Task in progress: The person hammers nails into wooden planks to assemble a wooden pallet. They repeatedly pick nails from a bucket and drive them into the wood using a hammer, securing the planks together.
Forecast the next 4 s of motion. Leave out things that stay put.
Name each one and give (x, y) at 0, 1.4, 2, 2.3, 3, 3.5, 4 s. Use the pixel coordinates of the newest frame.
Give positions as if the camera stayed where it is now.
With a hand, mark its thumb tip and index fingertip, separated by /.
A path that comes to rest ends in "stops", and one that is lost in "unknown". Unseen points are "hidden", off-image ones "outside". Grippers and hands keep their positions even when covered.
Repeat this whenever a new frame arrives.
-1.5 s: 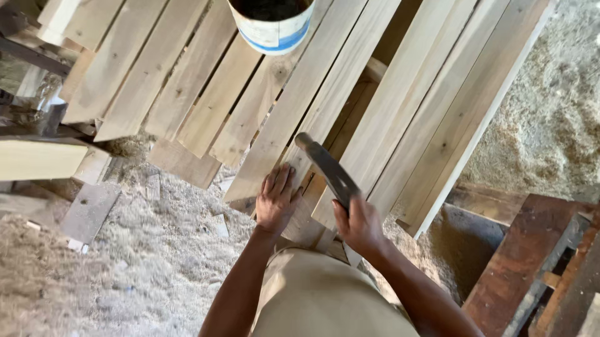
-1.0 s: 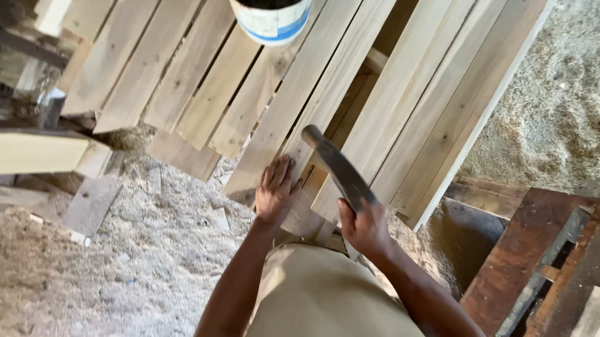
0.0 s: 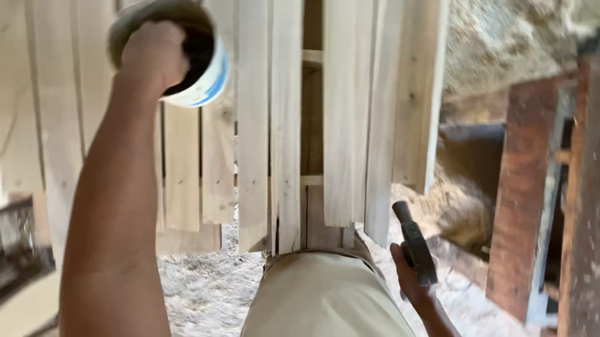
claw hammer: (416, 249) (435, 211) (439, 192) (441, 186) (448, 147) (425, 154) (421, 154)
pale square-ended wooden plank: (338, 112) (338, 112) (337, 94) (326, 108) (322, 114) stops
yellowish square-ended wooden plank: (361, 112) (361, 112) (362, 89) (349, 102) (343, 105) stops
wooden plank with angled end: (383, 122) (383, 122) (383, 122) (383, 122) (448, 88) (417, 55) (418, 88)
left hand: (179, 57)/(180, 50) (304, 227)/(306, 224) (346, 216)/(347, 220) (338, 218)/(340, 216) (368, 219)/(364, 215) (353, 216)/(350, 212) (360, 219)/(359, 215)
right hand: (393, 246)/(400, 252) (432, 214)/(438, 211) (438, 202)/(442, 195) (444, 193)/(446, 188) (447, 157)/(451, 153) (431, 165)/(432, 157) (428, 162)/(429, 156)

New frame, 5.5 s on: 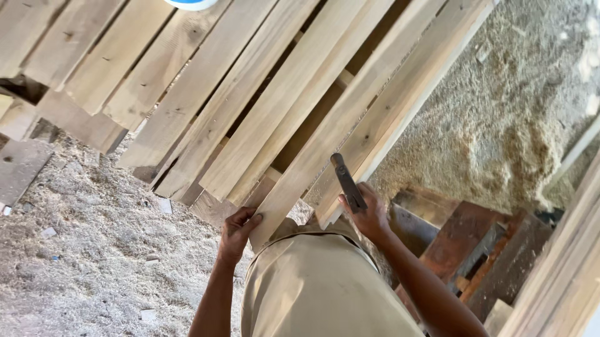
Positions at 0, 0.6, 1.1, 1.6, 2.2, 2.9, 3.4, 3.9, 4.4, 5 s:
claw hammer: (350, 187) (372, 199) (381, 212) (389, 217) (387, 215) (379, 218) (377, 221) (377, 216) (346, 207) (324, 203)
small metal nail: hidden (221, 246) (280, 205) (286, 203) (290, 202) (286, 193) (287, 192) stops
left hand: (260, 215)/(263, 212) (222, 247)/(218, 235) (282, 208)/(285, 201) (289, 212)/(282, 196) (286, 199)/(289, 198) (286, 197)/(285, 192) (288, 194)/(287, 189) stops
right hand: (340, 196)/(350, 196) (360, 212)/(360, 207) (371, 229)/(372, 224) (379, 236)/(379, 231) (375, 235)/(377, 232) (370, 240)/(372, 237) (367, 242)/(369, 239) (368, 240)/(370, 232) (353, 227)/(352, 215) (338, 227)/(341, 216)

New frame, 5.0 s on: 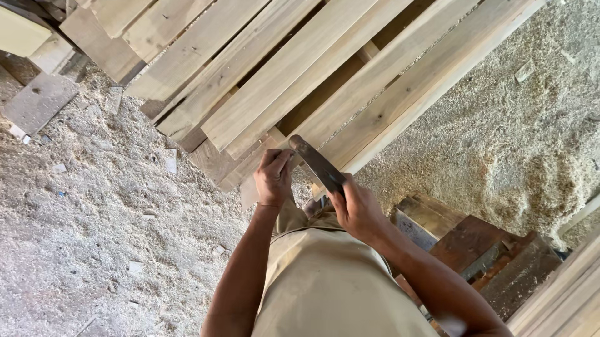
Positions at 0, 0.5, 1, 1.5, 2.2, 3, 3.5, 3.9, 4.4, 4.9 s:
claw hammer: (321, 167) (335, 170) (378, 162) (363, 157) (339, 144) (369, 159) (374, 157) (349, 159) (348, 190) (315, 162)
small metal nail: (292, 154) (294, 155) (273, 139) (273, 139) (273, 139) (273, 139) (273, 139) hidden hidden hidden
left hand: (288, 158)/(290, 153) (291, 158)/(290, 154) (313, 192)/(303, 180) (322, 187)/(319, 180) (294, 190)/(294, 178) (277, 154)/(249, 127) stops
right hand: (330, 194)/(335, 184) (339, 194)/(342, 189) (364, 176)/(369, 167) (348, 171)/(356, 168) (326, 161)/(334, 151) (351, 180)/(356, 184) (354, 179)/(359, 180) (344, 182)/(349, 180) (350, 210)/(355, 202) (321, 194)/(327, 187)

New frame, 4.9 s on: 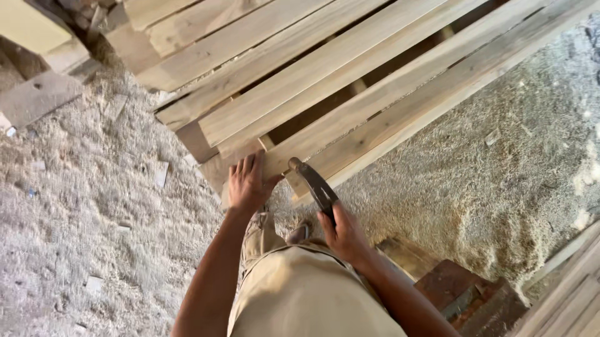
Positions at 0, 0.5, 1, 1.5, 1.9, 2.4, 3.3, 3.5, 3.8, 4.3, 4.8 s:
claw hammer: (318, 188) (326, 203) (322, 202) (313, 196) (311, 197) (340, 188) (350, 164) (349, 157) (350, 162) (348, 163) (345, 164)
pale square-ended wooden plank: (314, 67) (314, 67) (314, 67) (314, 67) (314, 67) (314, 67) (340, 58) (333, 60) (334, 66) (340, 73) (336, 72)
yellowish square-ended wooden plank: (333, 78) (333, 78) (333, 78) (333, 78) (333, 78) (333, 78) (355, 64) (349, 67) (351, 74) (354, 85) (352, 84)
left hand: (283, 181)/(262, 153) (281, 178)/(259, 151) (281, 176)/(258, 148) (280, 179)/(259, 153) (281, 182)/(260, 156) (242, 174)/(227, 164) (229, 160)/(232, 156) (229, 158)/(231, 154) (230, 157)/(232, 153) (228, 167)/(230, 161) (228, 171)/(228, 164)
right hand: (321, 218)/(327, 212) (319, 215)/(317, 198) (313, 208)/(316, 197) (314, 210)/(317, 197) (312, 212)/(316, 200) (337, 212)/(344, 213) (343, 182)/(347, 182) stops

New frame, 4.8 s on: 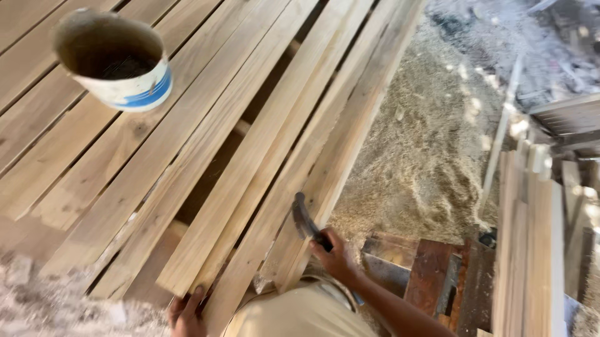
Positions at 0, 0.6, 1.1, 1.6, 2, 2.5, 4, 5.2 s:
pale square-ended wooden plank: (259, 142) (258, 146) (260, 139) (256, 137) (257, 139) (248, 151) stops
left hand: (200, 289)/(196, 281) (203, 287)/(199, 276) (190, 283)/(183, 274) (177, 278)/(179, 277) (174, 276)/(181, 274) (187, 279)/(194, 280) (207, 283)/(211, 282) (129, 77)/(123, 76)

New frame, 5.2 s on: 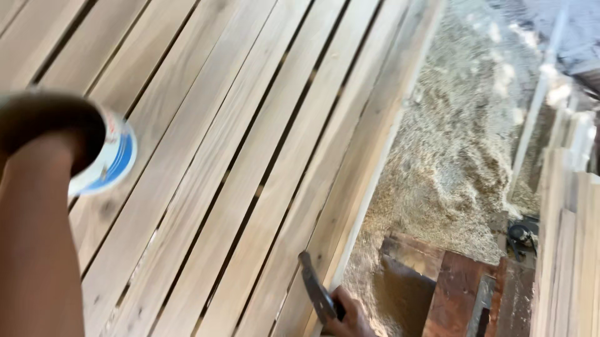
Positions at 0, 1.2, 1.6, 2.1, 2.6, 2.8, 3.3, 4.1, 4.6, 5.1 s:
claw hammer: (320, 292) (327, 283) (321, 313) (312, 322) (306, 320) (304, 321) outside outside (267, 334) (304, 311)
small metal nail: hidden outside (215, 332) (219, 324) (218, 323) (218, 323) (218, 323) (216, 318) (220, 321) (225, 318)
left hand: (85, 138)/(80, 135) outside outside outside outside outside outside/(212, 336) outside/(211, 334) outside outside
right hand: (327, 311)/(330, 305) (327, 310)/(329, 314) outside outside outside outside outside outside outside (314, 336)/(312, 327)

